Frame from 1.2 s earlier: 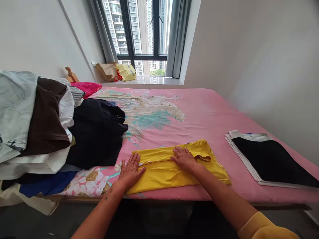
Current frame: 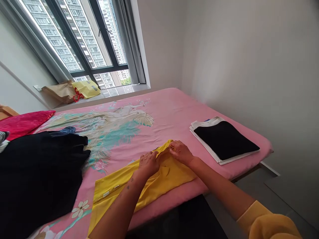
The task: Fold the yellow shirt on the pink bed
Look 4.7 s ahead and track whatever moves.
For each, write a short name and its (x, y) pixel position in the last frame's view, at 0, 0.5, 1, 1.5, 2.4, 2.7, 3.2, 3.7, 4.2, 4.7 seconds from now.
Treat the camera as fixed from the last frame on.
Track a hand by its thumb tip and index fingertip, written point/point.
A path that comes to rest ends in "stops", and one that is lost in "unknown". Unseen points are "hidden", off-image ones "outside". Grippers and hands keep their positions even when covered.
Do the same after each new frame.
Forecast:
yellow shirt: (147, 183) (149, 182) (150, 179) (144, 178) (149, 183) (146, 186) (147, 184) (145, 179) (144, 179) (143, 175)
left hand: (158, 162)/(158, 154) (161, 157)/(160, 152) (160, 145)/(161, 146) (171, 161)/(173, 157) (156, 163)/(158, 156) (160, 168)/(160, 159) (159, 168)/(160, 164) (171, 157)/(173, 152) (165, 156)/(166, 153) (162, 158)/(166, 154)
right hand: (170, 148)/(169, 148) (168, 149)/(167, 149) (167, 164)/(163, 161) (171, 158)/(166, 151) (174, 153)/(176, 152) (164, 151)/(161, 151) (179, 161)/(174, 159) (174, 153)/(174, 154) (173, 142)/(170, 141) (175, 137)/(172, 136)

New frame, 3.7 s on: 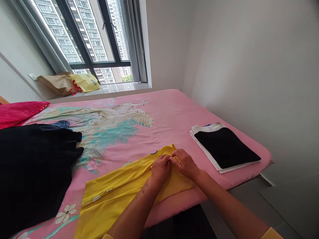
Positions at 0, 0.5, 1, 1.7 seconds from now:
left hand: (170, 161)/(172, 156) (163, 160)/(165, 156) (160, 162)/(165, 158) (147, 175)/(145, 162)
right hand: (174, 157)/(173, 159) (172, 146)/(169, 144) (175, 140)/(171, 139) (164, 159)/(165, 149)

